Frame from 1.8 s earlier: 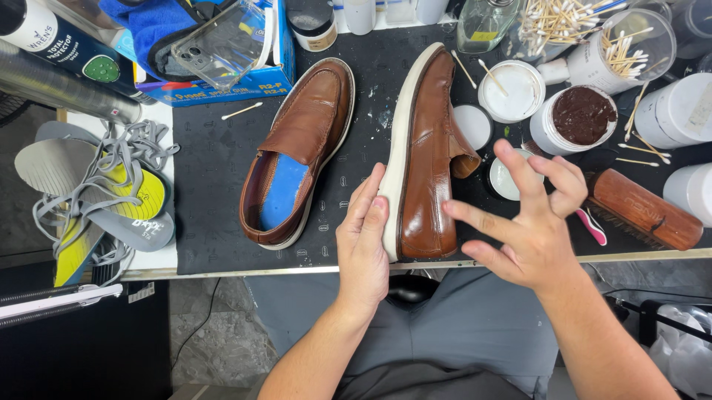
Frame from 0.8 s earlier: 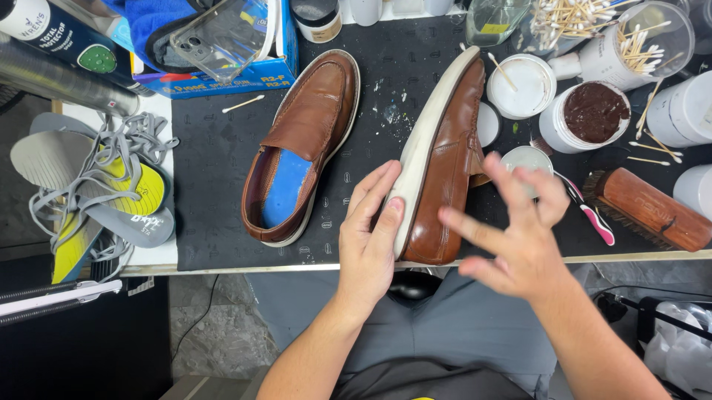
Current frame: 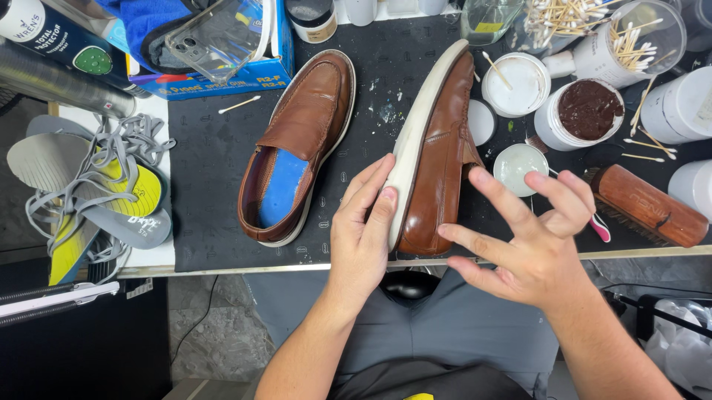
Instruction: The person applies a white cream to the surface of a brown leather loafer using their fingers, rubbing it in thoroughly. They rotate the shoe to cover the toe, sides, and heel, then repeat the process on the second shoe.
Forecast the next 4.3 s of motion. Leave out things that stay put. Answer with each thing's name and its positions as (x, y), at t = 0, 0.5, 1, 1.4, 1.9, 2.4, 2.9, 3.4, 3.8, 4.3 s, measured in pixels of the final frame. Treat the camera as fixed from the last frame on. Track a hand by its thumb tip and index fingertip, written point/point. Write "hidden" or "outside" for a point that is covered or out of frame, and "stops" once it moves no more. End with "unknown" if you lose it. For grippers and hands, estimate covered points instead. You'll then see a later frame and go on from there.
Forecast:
brown leather loafer with white sole: (436, 153) (442, 155) (438, 153) (437, 147) (427, 142) (424, 157) (421, 168) (390, 198) (372, 241) (354, 242)
left hand: (391, 189)/(394, 158) (397, 193)/(398, 162) (395, 191)/(393, 158) (388, 179)/(388, 151) (377, 183)/(379, 156) (366, 196)/(372, 169) (368, 217)/(373, 190) (310, 255)/(352, 227) (379, 328)/(281, 281) (334, 330)/(268, 264)
right hand: (444, 264)/(440, 235) (437, 275)/(433, 244) (418, 258)/(415, 209) (409, 277)/(399, 246) (428, 249)/(430, 202) (431, 269)/(414, 215) (462, 237)/(438, 165) (520, 245)/(529, 185) (472, 233)/(490, 176) (463, 210)/(470, 139)

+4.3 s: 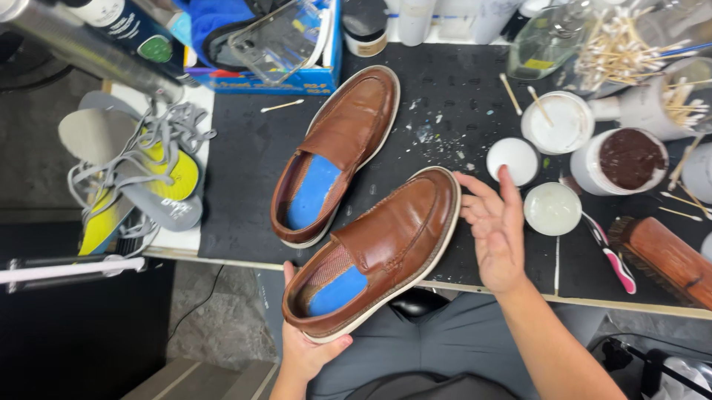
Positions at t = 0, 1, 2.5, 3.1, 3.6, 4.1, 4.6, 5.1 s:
brown leather loafer with white sole: (376, 253) (250, 81) (425, 176) (252, 73) outside hidden hidden hidden
brown leather loafer with white sole: (334, 154) (334, 154) (334, 154) (334, 154) (334, 154) (334, 154) (333, 148) (383, 189)
left hand: (350, 338)/(290, 266) (246, 257)/(193, 184) (421, 275)/(357, 218) (304, 213)/(199, 165) outside outside (317, 184)/(322, 169) (362, 215)/(371, 206)
right hand: (495, 232)/(505, 164) (465, 225)/(470, 201) (393, 292)/(383, 231) (445, 279)/(467, 217) (453, 258)/(473, 201) (459, 251)/(473, 204) (480, 247)/(487, 223) (542, 230)/(562, 199)

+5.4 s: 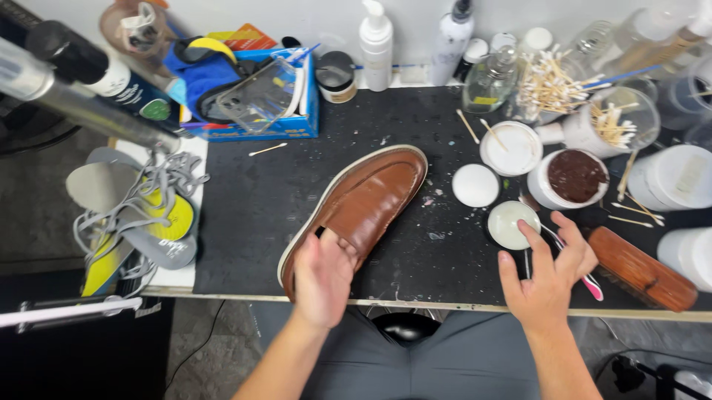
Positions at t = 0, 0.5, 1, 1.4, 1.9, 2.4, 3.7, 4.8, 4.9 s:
brown leather loafer with white sole: (356, 213) (364, 238) (368, 241) (367, 243) (376, 252) (383, 258) (378, 224) (370, 242) (371, 243)
left hand: (316, 236)/(358, 206) (409, 327)/(396, 246) (374, 330)/(396, 248) (369, 331)/(396, 247) (403, 360)/(410, 267) (413, 373)/(414, 276) (313, 203)/(391, 206) (292, 207)/(373, 234) (315, 183)/(372, 232)
right hand: (501, 251)/(518, 225) (498, 251)/(513, 227) (448, 286)/(457, 251) (402, 273)/(397, 235) (415, 267)/(406, 243) (410, 276)/(398, 255) (419, 251)/(409, 218) (504, 254)/(497, 229) (514, 253)/(508, 232)

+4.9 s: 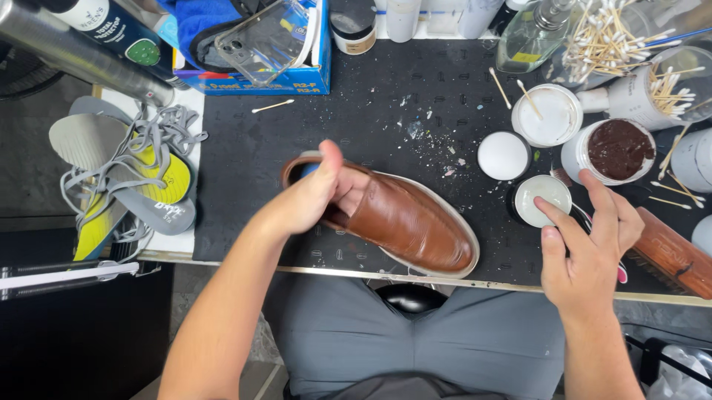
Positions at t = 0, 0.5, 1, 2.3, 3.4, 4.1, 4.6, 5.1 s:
brown leather loafer with white sole: (384, 214) (382, 222) (374, 218) (374, 218) (373, 216) (373, 196) (367, 194) (367, 194)
left hand: (325, 147)/(384, 203) (402, 188)/(365, 197) (245, 198)/(284, 137) (276, 205)/(280, 129) (364, 253)/(362, 155) (333, 220)/(349, 120) (382, 271)/(360, 162) (391, 277)/(363, 168)
right hand: (541, 229)/(536, 206) (541, 229)/(540, 205) (460, 269)/(449, 233) (356, 257)/(342, 223) (427, 303)/(405, 274) (504, 267)/(499, 241) (430, 262)/(438, 227) (456, 235)/(460, 194)

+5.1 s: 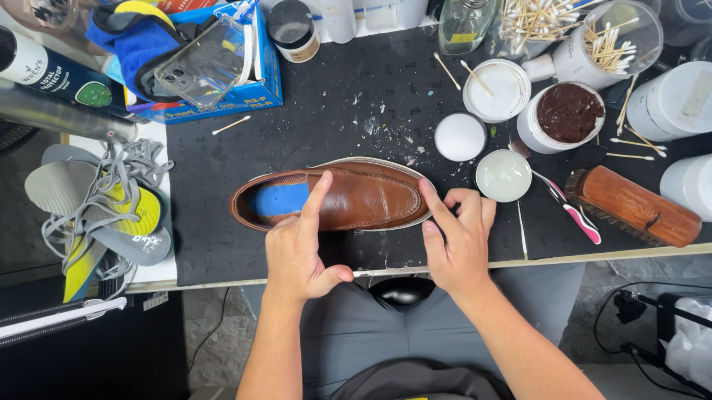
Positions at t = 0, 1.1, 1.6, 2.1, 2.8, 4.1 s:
brown leather loafer with white sole: (334, 198) (339, 204) (344, 173) (340, 166) (355, 149) (379, 152)
left hand: (353, 277)/(321, 174) (233, 140)/(302, 126) (191, 135)/(307, 114) (180, 146)/(294, 108) (203, 158)/(303, 106) (280, 148)/(356, 115)
right hand: (426, 227)/(423, 186) (384, 220)/(391, 178) (342, 247)/(341, 203) (331, 250)/(324, 207) (328, 260)/(325, 217) (372, 277)/(375, 238)

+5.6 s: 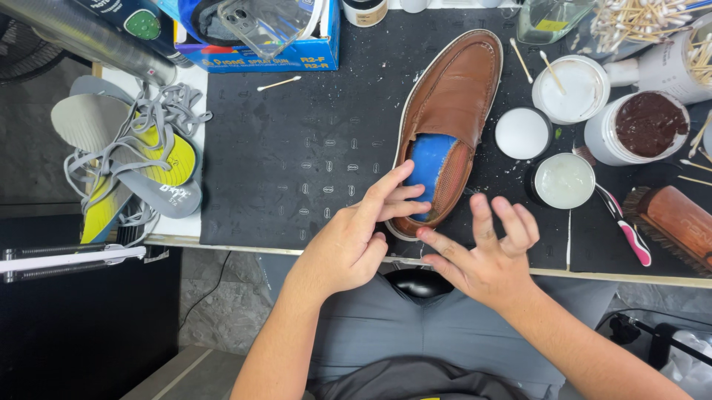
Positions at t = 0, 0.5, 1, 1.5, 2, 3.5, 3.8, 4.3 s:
brown leather loafer with white sole: (445, 133) (445, 126) (433, 114) (403, 138) (395, 148) (404, 169) (406, 167) (417, 179)
left hand: (373, 242)/(406, 161) (498, 285)/(475, 151) (337, 246)/(395, 127) (368, 268)/(377, 170) (404, 280)/(366, 177) (352, 308)/(308, 173) (361, 309)/(319, 173) (368, 328)/(336, 180)
right hand: (423, 256)/(421, 225) (428, 242)/(433, 212) (436, 246)/(463, 192) (415, 256)/(441, 207) (444, 259)/(464, 216) (420, 200)/(416, 143) (391, 251)/(385, 182) (400, 247)/(400, 185)

